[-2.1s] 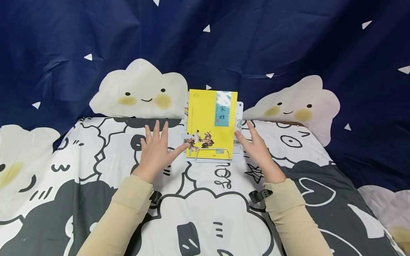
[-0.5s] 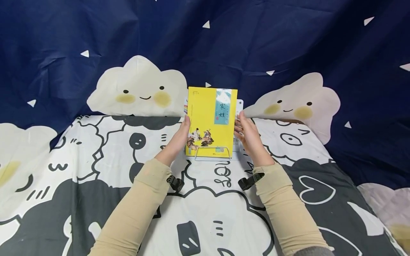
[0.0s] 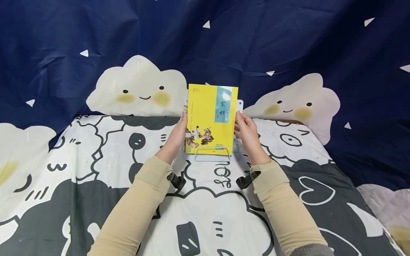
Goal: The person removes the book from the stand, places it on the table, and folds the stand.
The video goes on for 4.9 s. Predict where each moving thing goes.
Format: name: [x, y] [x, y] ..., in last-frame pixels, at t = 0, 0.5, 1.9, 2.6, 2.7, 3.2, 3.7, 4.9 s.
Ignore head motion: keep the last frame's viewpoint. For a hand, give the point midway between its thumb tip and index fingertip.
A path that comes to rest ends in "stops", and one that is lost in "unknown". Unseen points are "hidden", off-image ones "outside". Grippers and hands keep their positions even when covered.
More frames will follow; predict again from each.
yellow book: [211, 119] [213, 115] [215, 105] [217, 92] [216, 91] [214, 96] [204, 111] [184, 137]
left hand: [191, 112] [192, 114] [196, 103] [195, 90] [194, 90] [190, 93] [175, 101] [157, 119]
right hand: [243, 112] [242, 113] [241, 107] [244, 97] [245, 95] [248, 94] [241, 107] [223, 128]

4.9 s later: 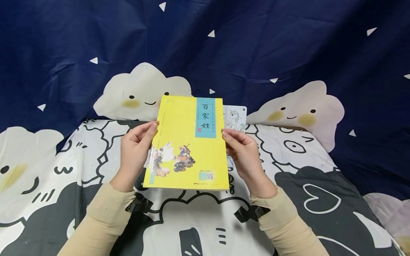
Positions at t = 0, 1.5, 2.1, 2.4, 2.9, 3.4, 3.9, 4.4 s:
yellow book: [189, 142] [154, 160] [146, 163] [145, 163] [145, 165] [143, 165] [144, 164] [140, 165]
left hand: [162, 123] [136, 138] [128, 140] [127, 141] [128, 144] [124, 151] [127, 156] [125, 156]
right hand: [228, 133] [195, 152] [185, 155] [183, 157] [182, 159] [179, 160] [180, 159] [177, 161]

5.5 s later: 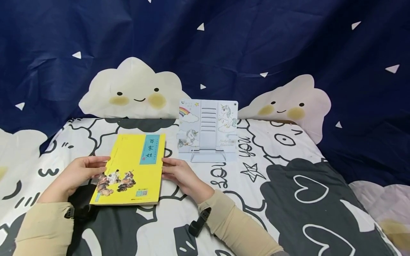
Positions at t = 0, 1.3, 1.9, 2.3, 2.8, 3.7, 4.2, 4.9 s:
left hand: [115, 163] [113, 166] [111, 165] [107, 164] [111, 145] [127, 117] [154, 116] [176, 125]
right hand: [166, 163] [166, 165] [165, 166] [166, 166] [171, 153] [223, 122] [245, 120] [253, 128]

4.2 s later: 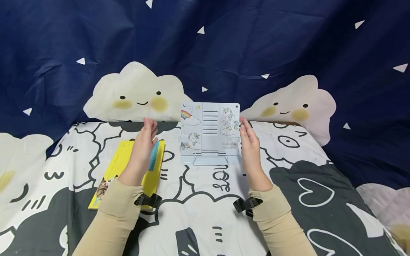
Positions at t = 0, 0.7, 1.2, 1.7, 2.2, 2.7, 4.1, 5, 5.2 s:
left hand: [155, 119] [177, 128] [183, 128] unknown
right hand: [247, 122] [255, 130] [249, 132] [248, 133] [251, 134] [246, 141] [247, 140] [250, 141] [252, 142]

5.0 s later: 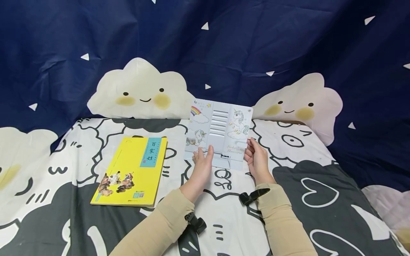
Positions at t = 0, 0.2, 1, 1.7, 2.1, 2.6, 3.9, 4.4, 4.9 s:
pale blue unicorn book stand: [218, 132] [220, 132] [225, 134] [225, 134] [225, 134] [225, 134] [231, 136] stops
right hand: [253, 139] [255, 140] [258, 142] [255, 139] [256, 138] [258, 143] [256, 157] [256, 153] [255, 150]

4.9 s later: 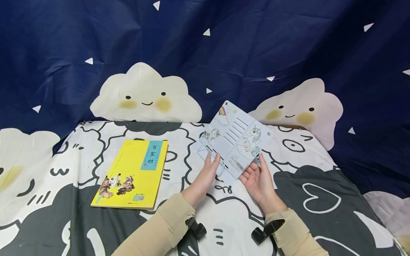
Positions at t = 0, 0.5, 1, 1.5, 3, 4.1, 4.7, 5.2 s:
pale blue unicorn book stand: [232, 139] [236, 141] [238, 142] [238, 143] [240, 145] [234, 143] [221, 143] [220, 143]
right hand: [256, 154] [258, 156] [254, 158] [253, 157] [258, 157] [247, 153] [233, 157] [230, 159]

